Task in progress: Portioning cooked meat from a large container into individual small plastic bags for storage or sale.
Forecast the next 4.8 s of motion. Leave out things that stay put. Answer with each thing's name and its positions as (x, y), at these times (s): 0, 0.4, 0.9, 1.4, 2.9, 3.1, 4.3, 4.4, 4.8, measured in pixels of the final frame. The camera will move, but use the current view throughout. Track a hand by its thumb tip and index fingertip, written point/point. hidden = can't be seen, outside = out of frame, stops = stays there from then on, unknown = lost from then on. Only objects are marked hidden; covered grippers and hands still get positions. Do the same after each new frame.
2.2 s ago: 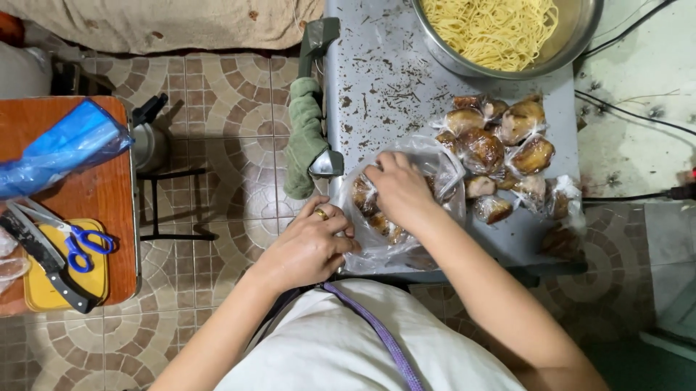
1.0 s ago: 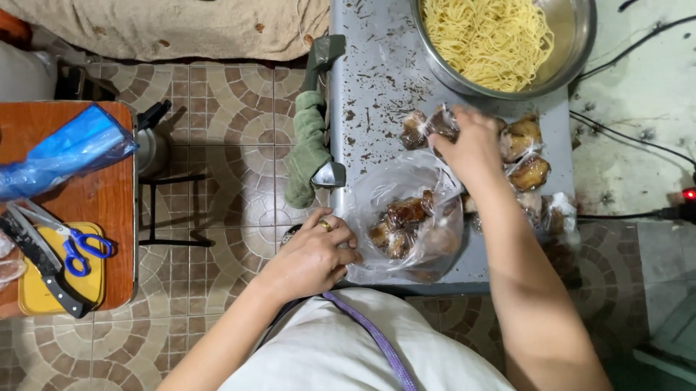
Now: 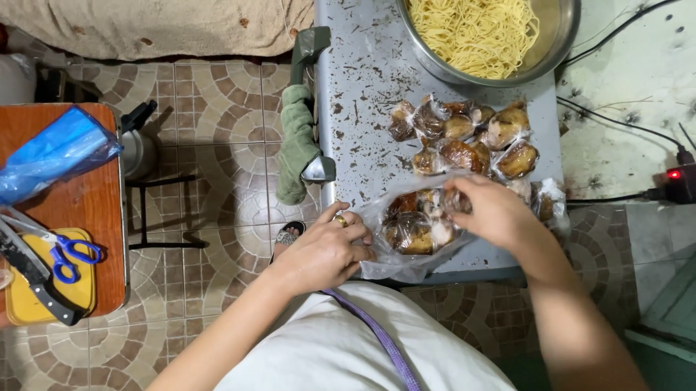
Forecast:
large clear plastic bag: (415, 228) (422, 228) (423, 227) (417, 229) (419, 238) (419, 242) (426, 238) (423, 239) (409, 233)
left hand: (359, 269)/(361, 262) (362, 266)/(369, 261) (356, 271)/(361, 265) (362, 271)/(367, 265) (376, 291)/(379, 287) (380, 293)/(379, 289) (375, 277)/(383, 285) (372, 284)/(381, 291) (345, 275)/(349, 282)
right hand: (449, 221)/(450, 193) (511, 177)/(533, 149) (498, 149)/(528, 124) (424, 256)/(403, 226) (416, 255)/(431, 230) (409, 260)/(427, 232) (455, 141)/(485, 117) (449, 187)/(464, 197) (387, 258)/(405, 221)

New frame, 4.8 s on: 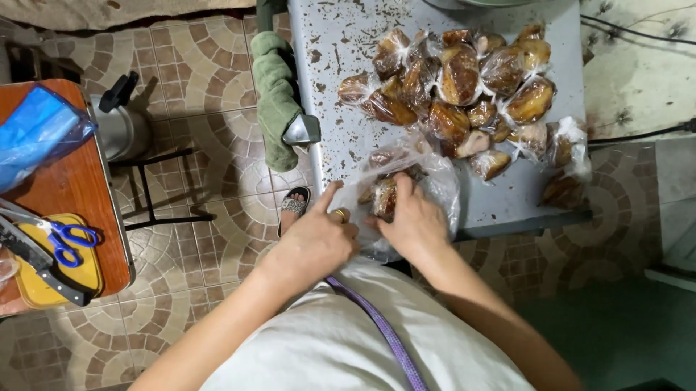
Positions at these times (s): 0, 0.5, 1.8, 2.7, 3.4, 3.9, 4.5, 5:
large clear plastic bag: (405, 195) (404, 211) (395, 195) (388, 193) (398, 198) (398, 198) (397, 196) (375, 205)
left hand: (335, 247)/(339, 254) (337, 243)/(343, 252) (356, 229)/(348, 239) (359, 210)/(353, 184) (354, 208)/(351, 179) (357, 203)/(352, 167) (358, 217)/(355, 160) (334, 246)/(315, 154)
right hand: (380, 226)/(397, 183) (431, 197)/(421, 178) (399, 182)/(381, 149) (447, 155)/(431, 148) (490, 98)/(514, 46) (547, 126)/(539, 103) (425, 127)/(463, 85) (439, 97)/(468, 65)

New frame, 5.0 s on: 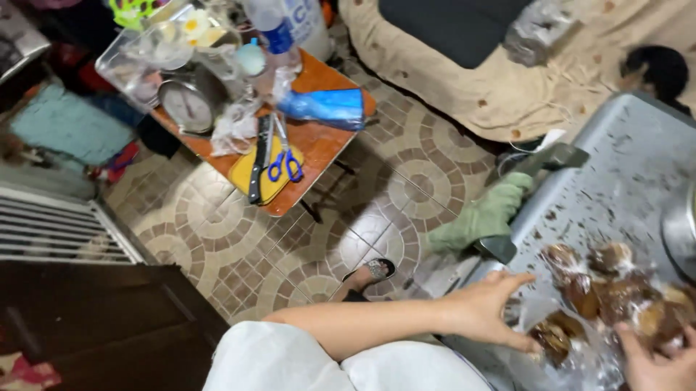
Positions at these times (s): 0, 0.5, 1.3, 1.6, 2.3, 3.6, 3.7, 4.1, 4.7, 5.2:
large clear plastic bag: (560, 350) (562, 356) (550, 346) (555, 334) (559, 333) (561, 338) (561, 330) (565, 339) (574, 346) (571, 349)
small meat packet with white knot: outside outside outside outside outside (554, 318) (552, 305) (559, 311) (563, 316) hidden
left hand: (538, 348)/(537, 277) (523, 345)/(520, 336) (527, 321)/(543, 282) (525, 327)/(545, 285) (508, 303)/(535, 265) (520, 312)/(549, 271) (517, 306)/(545, 265) (510, 310)/(541, 268) (524, 314)/(554, 274) (527, 327)/(562, 284)

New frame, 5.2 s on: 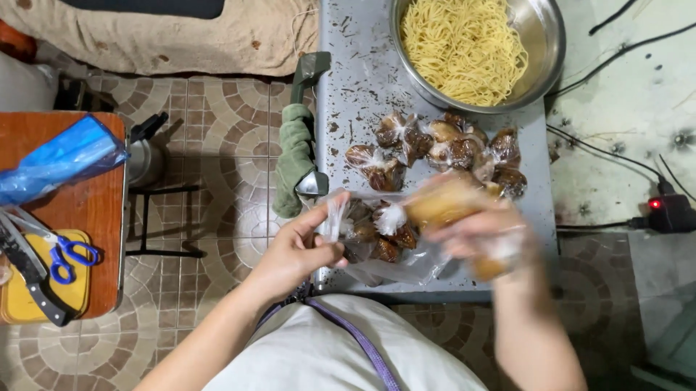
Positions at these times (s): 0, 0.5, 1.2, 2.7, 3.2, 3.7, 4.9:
large clear plastic bag: (386, 239) (387, 235) (388, 218) (417, 230) (416, 230) (419, 234) (390, 228)
small packet of golden meat: (457, 209) (406, 219) (401, 200) hidden hidden hidden hidden
small packet of pale and brown meat: (482, 226) (482, 226) (484, 213) (473, 202) (480, 191) (637, 228) (409, 239)
left hand: (341, 254)/(347, 195) (339, 266)/(344, 201) (328, 261)/(340, 200) (354, 263)/(370, 206) (351, 269)/(366, 205) (353, 272)/(380, 207) (335, 221)/(336, 161)
right hand: (458, 226)/(424, 191) (384, 230)/(415, 191) (449, 242)/(463, 206) (446, 220)/(481, 188) (471, 213)/(493, 195) (653, 275)/(643, 206) (402, 282)/(426, 221)

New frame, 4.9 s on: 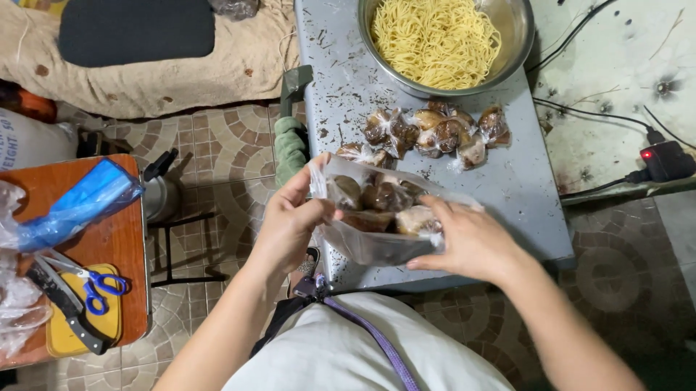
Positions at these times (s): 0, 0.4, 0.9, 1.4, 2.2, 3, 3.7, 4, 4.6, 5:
large clear plastic bag: (386, 212) (400, 209) (402, 209) (398, 204) (387, 209) (371, 206) (398, 201) (403, 202) (404, 200) (398, 202)
small packet of roasted meat: (438, 115) (438, 115) (438, 115) (438, 115) (438, 115) (438, 115) (438, 115) (437, 118) (528, 151) (384, 194)
small packet of browned meat: (493, 128) (493, 128) (494, 122) (468, 152) (457, 160) (409, 211) (421, 203) hidden hidden hidden
left hand: (332, 210)/(326, 156) (338, 229)/(352, 170) (344, 225)/(352, 174) (342, 218)/(350, 172) (344, 228)/(347, 167) (349, 230)/(349, 167) (340, 233)/(347, 171) (342, 235)/(349, 170) (346, 233)/(354, 172) (350, 233)/(349, 173)
right hand: (407, 261)/(423, 202) (469, 258)/(457, 257) (454, 165)/(482, 107) (498, 151)/(503, 134) (449, 172)/(455, 126) (429, 191)/(421, 169) (501, 173)/(509, 170) (427, 145)/(430, 101) (535, 176)/(538, 112) (380, 257)/(366, 206)

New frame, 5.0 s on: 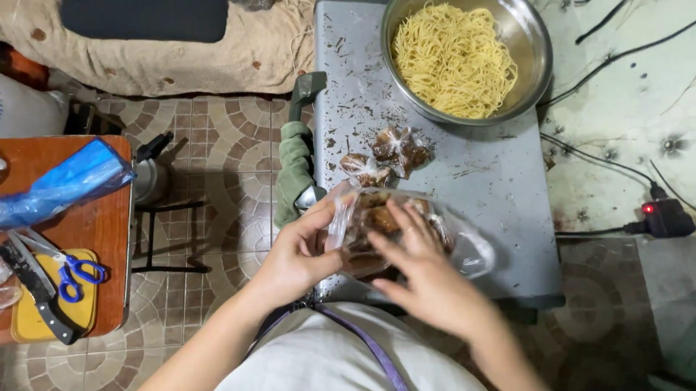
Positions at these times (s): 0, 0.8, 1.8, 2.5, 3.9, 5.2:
large clear plastic bag: (402, 234) (403, 231) (392, 244) (377, 242) (388, 239) (387, 237)
left hand: (350, 259)/(356, 198) (344, 253)/(350, 195) (333, 306)/(366, 256) (333, 302)/(347, 238) (323, 256)/(341, 201) (395, 273)/(423, 223)
right hand: (376, 284)/(366, 230) (403, 166)/(402, 141) (378, 279)/(369, 248) (374, 185)/(361, 151) (479, 215)/(470, 222) (408, 235)/(409, 235)

